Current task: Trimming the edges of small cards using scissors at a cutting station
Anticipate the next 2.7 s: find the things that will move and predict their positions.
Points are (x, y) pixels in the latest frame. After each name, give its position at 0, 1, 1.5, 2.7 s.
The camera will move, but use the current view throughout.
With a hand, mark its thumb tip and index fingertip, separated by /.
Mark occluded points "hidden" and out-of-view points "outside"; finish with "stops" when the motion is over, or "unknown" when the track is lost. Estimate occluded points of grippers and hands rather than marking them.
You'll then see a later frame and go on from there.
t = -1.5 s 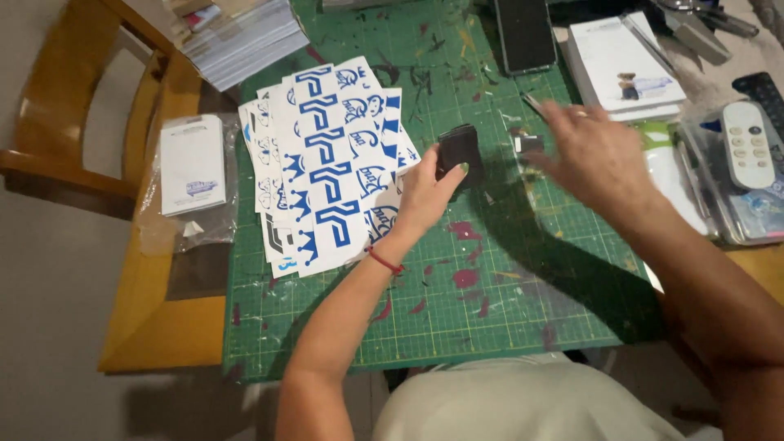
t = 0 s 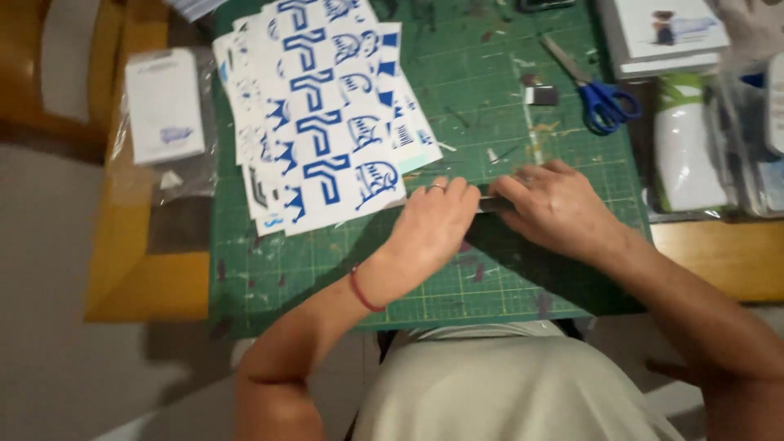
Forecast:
stack of small black cards: (488, 202) (467, 204) (463, 217) (471, 219)
left hand: (463, 209)/(462, 207) (447, 224)/(436, 219) (454, 228)/(421, 228) (446, 215)/(438, 209)
right hand: (506, 217)/(503, 195) (498, 213)/(499, 200) (488, 220)/(509, 213) (674, 280)/(657, 248)

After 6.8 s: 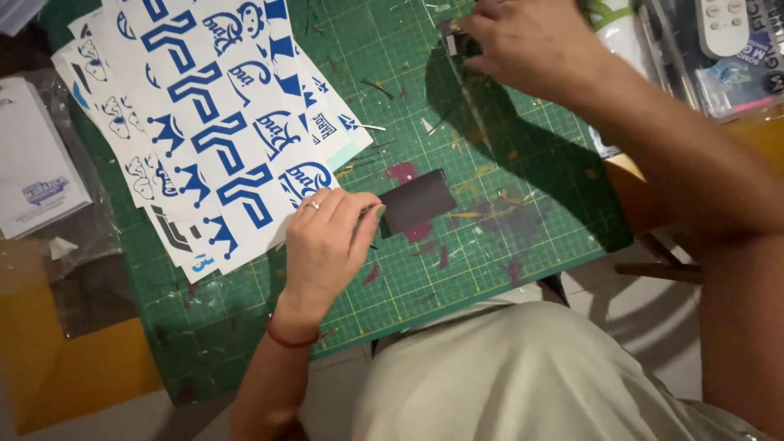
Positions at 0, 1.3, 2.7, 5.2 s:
stack of small black cards: (415, 202) (408, 201) (409, 195) outside
left hand: (378, 205)/(375, 205) (379, 202)/(376, 202) (413, 208)/(401, 163) (355, 329)/(334, 198)
right hand: (472, 56)/(457, 18) (459, 38)/(470, 36) (420, 207)/(410, 177) (519, 257)/(476, 166)

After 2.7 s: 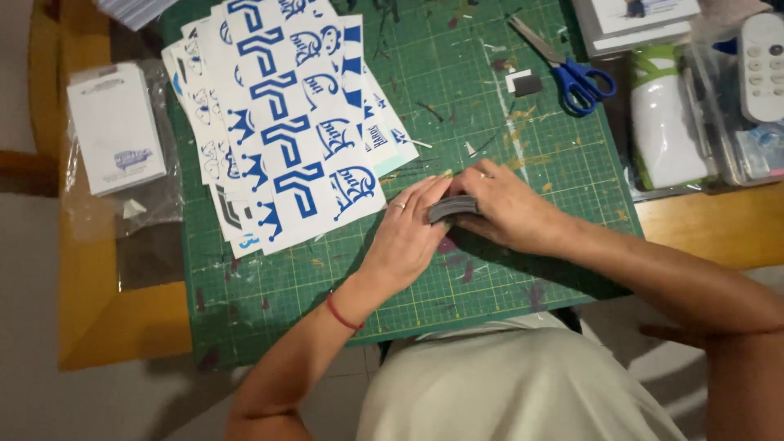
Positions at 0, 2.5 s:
stack of small black cards: (453, 208) outside
left hand: (452, 224)/(448, 182) (408, 297)/(400, 192)
right hand: (457, 226)/(453, 196) (554, 264)/(525, 182)

